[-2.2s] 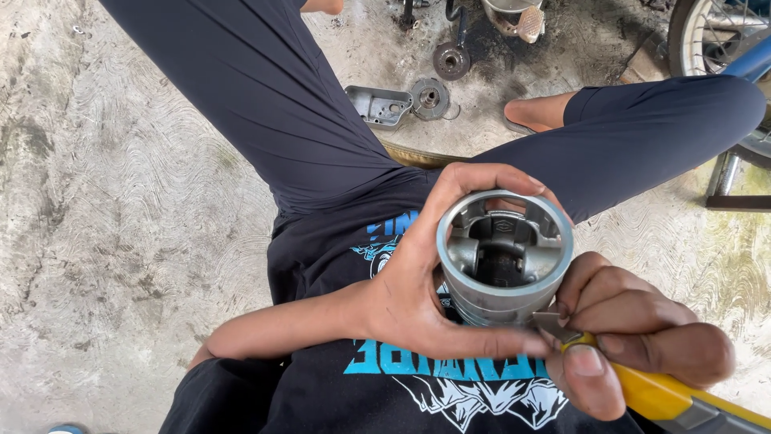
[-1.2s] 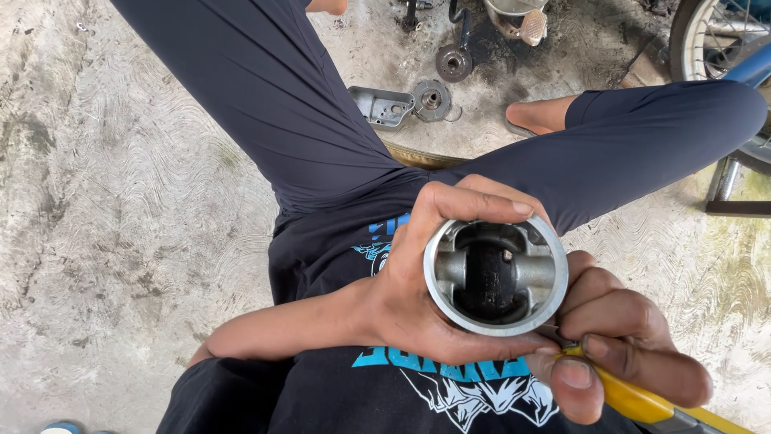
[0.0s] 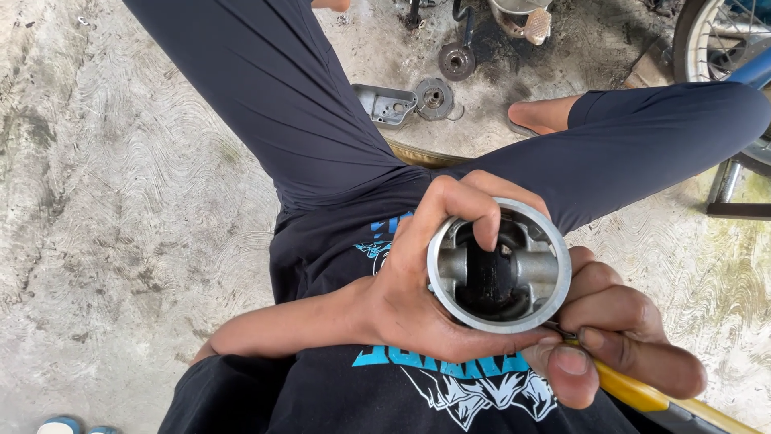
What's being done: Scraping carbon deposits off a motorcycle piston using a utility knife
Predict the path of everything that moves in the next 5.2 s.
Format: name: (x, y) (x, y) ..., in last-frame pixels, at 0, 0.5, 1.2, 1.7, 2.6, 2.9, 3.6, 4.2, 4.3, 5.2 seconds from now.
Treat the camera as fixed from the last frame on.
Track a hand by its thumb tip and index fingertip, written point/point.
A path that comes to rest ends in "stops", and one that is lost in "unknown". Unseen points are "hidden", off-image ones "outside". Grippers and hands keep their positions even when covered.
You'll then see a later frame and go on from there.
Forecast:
silver metal piston: (499, 265) (492, 255) (496, 254) (492, 257) (506, 250) (512, 254) stops
yellow utility knife: (642, 393) (649, 382) (644, 389) (626, 394) (649, 386) (649, 391) (644, 402) (629, 402) (627, 402) (640, 401)
left hand: (541, 336)/(483, 236) (541, 331)/(478, 232) (539, 339)/(503, 216) (533, 333)/(495, 221) (540, 337)/(515, 210) (543, 340)/(522, 207) (540, 341)/(526, 208) (536, 339)/(519, 214) (534, 340)/(515, 222) (537, 346)/(515, 219)
right hand: (570, 354)/(611, 355) (574, 346)/(613, 345) (556, 350)/(598, 345) (548, 350)/(595, 350) (558, 351)/(602, 339) (560, 355)/(601, 344) (556, 363)/(594, 355) (557, 364)/(594, 354) (551, 362)/(590, 355) (557, 368)/(592, 359)

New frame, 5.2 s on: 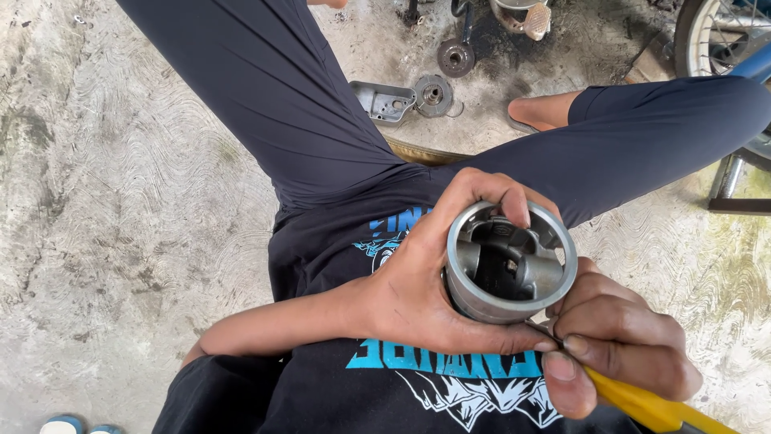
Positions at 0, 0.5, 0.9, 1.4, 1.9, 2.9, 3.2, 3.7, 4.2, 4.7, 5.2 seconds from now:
silver metal piston: (511, 259) (508, 256) (502, 258) (502, 247) (502, 245) (499, 246) (500, 236) (504, 239) (503, 240) (502, 245) (500, 246)
yellow utility knife: (641, 403) (641, 400) (627, 404) (651, 379) (646, 378) (629, 385) (650, 372) (649, 378) (647, 380) (648, 383) (630, 396)
left hand: (537, 347)/(515, 217) (533, 341)/(512, 213) (530, 337)/(501, 228) (536, 337)/(499, 212) (534, 334)/(505, 206) (531, 323)/(495, 209) (539, 321)/(496, 198) (538, 327)/(502, 200) (535, 328)/(502, 203) stops
right hand: (558, 368)/(593, 360) (553, 360)/(589, 349) (552, 356)/(597, 355) (560, 340)/(572, 336) (552, 339)/(582, 329) (551, 330)/(583, 335) (569, 323)/(598, 323) (558, 332)/(574, 335) (560, 336)/(576, 335) (557, 341)/(579, 340) (546, 341)/(584, 345)

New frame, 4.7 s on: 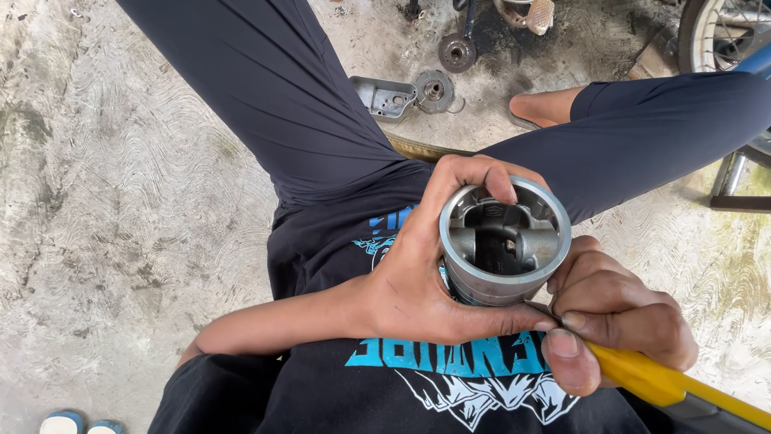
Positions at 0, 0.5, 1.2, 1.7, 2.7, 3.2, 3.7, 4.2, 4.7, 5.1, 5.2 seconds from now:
yellow utility knife: (651, 377) (632, 391) (632, 391) (648, 375) (647, 368) (626, 381) (630, 383) (680, 358) (645, 378) (644, 380) (636, 387)
left hand: (540, 331)/(503, 197) (537, 329)/(505, 198) (536, 323)/(498, 200) (540, 328)/(501, 194) (540, 315)/(496, 189) (531, 313)/(491, 202) (533, 320)/(483, 210) (536, 350)/(506, 203) (539, 353)/(511, 198) (549, 335)/(516, 199) (549, 326)/(514, 198)
right hand: (557, 336)/(581, 335) (547, 336)/(586, 340) (551, 330)/(584, 336) (557, 335)/(583, 329) (554, 322)/(588, 318) (540, 326)/(577, 330) (546, 331)/(579, 335) (602, 345)/(643, 318) (583, 359)/(636, 338) (576, 357)/(617, 344) (569, 362)/(608, 353)

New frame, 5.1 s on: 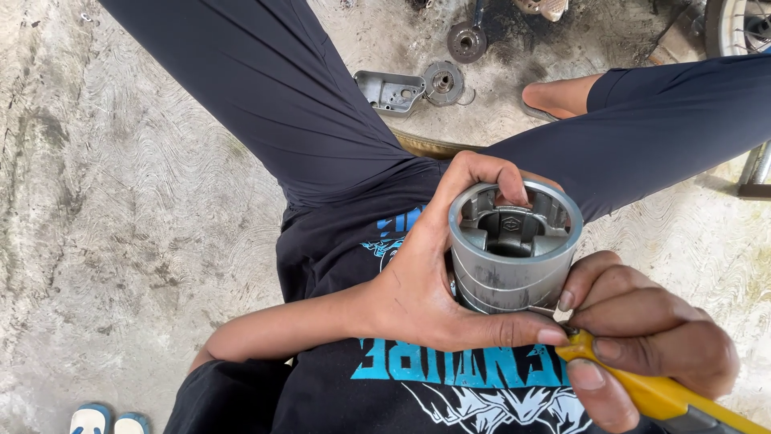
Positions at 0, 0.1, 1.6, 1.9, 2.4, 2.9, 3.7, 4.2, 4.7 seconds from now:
yellow utility knife: (653, 392) (644, 399) (609, 404) (610, 400) (628, 405) (607, 401) (630, 402) (613, 400) (629, 403)
left hand: (546, 346)/(512, 203) (546, 337)/(508, 202) (551, 346)/(509, 225) (551, 340)/(500, 232) (552, 352)/(506, 224) (554, 348)/(503, 232) (553, 351)/(509, 220) (553, 346)/(502, 227) (556, 349)/(497, 225)
right hand: (581, 365)/(625, 353) (573, 369)/(614, 362) (567, 388)/(592, 381) (566, 386)/(607, 377) (578, 390)/(622, 378) (569, 395)/(586, 383) (581, 389)/(626, 379) (573, 389)/(611, 376) (579, 385)/(628, 376)

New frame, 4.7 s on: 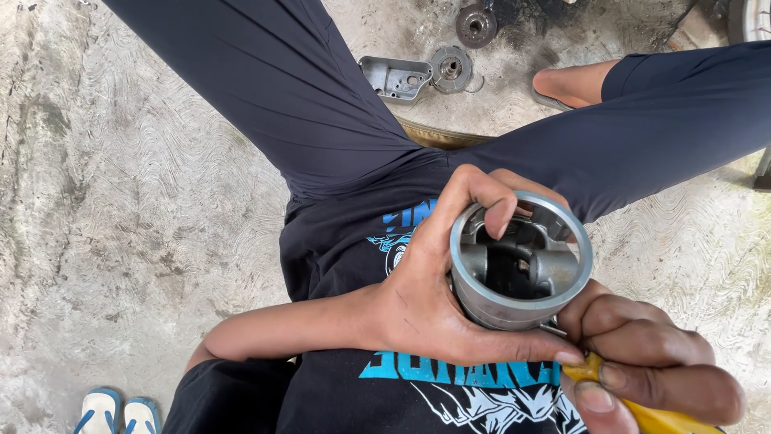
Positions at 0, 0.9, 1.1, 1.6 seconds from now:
yellow utility knife: (636, 411) (642, 407) (640, 404) (684, 395)
left hand: (560, 359)/(501, 229) (556, 351)/(498, 227) (557, 350)/(496, 226) (546, 367)/(506, 218)
right hand: (584, 390)/(636, 384) (586, 381)/(632, 376) (583, 379)/(627, 375) (637, 406)/(685, 369)

